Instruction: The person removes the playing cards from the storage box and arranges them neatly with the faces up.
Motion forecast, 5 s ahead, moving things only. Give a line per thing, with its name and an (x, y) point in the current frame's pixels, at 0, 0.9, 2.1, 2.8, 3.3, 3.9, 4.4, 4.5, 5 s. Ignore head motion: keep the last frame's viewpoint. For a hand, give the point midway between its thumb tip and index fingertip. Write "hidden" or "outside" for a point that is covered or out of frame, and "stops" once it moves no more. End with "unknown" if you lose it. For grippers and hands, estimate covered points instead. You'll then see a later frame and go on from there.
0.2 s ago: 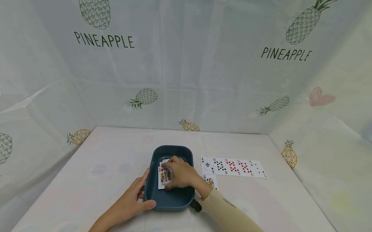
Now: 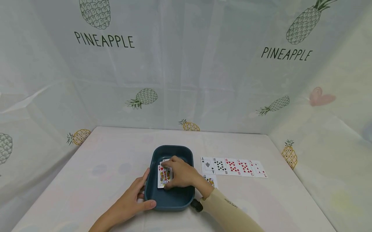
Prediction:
king of hearts playing card: (165, 176) (183, 168) (226, 182) (228, 185) stops
right hand: (162, 179) (180, 171) (226, 185) (227, 188) stops

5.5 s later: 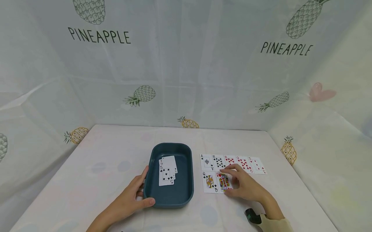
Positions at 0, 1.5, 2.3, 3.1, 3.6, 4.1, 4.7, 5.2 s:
five of spades playing card: (166, 175) (166, 175) (166, 176) (165, 178) (166, 179) (167, 179) (172, 173) (196, 167)
right hand: (224, 185) (169, 168) (162, 175) (165, 179) (166, 182) (166, 182) (170, 175) (195, 170)

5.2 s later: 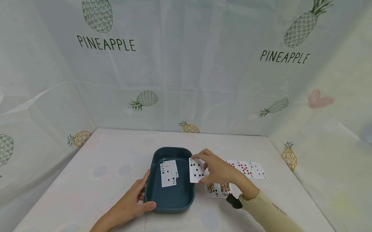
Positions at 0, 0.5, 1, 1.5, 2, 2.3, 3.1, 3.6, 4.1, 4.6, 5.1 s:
five of spades playing card: (197, 170) (224, 180) (238, 188) stops
right hand: (196, 173) (224, 182) (240, 190) (241, 192) (240, 193) (240, 193) (232, 181) (197, 169) (173, 173) (168, 179) (167, 179)

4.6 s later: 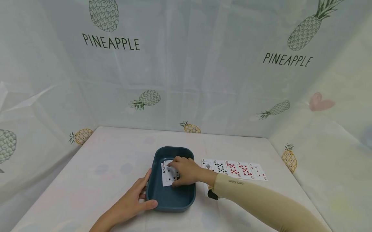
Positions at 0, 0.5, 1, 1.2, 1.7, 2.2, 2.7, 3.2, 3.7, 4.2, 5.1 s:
two of spades playing card: (169, 176) (168, 177) (169, 177) (169, 176) (169, 177) (168, 177) (170, 177) (181, 178) (210, 182) (239, 184) (254, 190)
right hand: (169, 178) (168, 178) (168, 179) (168, 179) (168, 179) (167, 178) (169, 179) (180, 180) (209, 186) (240, 189) (256, 195)

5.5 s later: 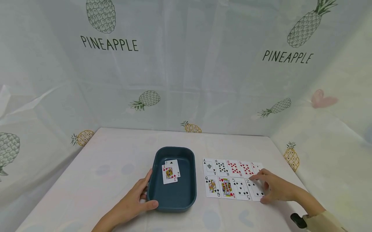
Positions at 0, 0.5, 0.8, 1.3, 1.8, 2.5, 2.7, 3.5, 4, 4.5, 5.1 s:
right hand: (258, 195) (257, 194) (255, 191) (237, 178) (206, 168) (180, 163) (176, 164) (168, 174) (168, 176) stops

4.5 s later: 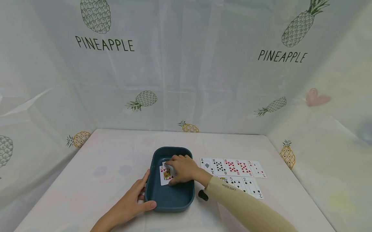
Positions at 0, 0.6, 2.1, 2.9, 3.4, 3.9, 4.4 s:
jack of hearts playing card: (167, 175) (167, 175) (171, 170) (202, 165) (231, 172) (253, 179) (263, 184)
right hand: (166, 176) (166, 177) (170, 172) (203, 168) (233, 175) (256, 182) (265, 187)

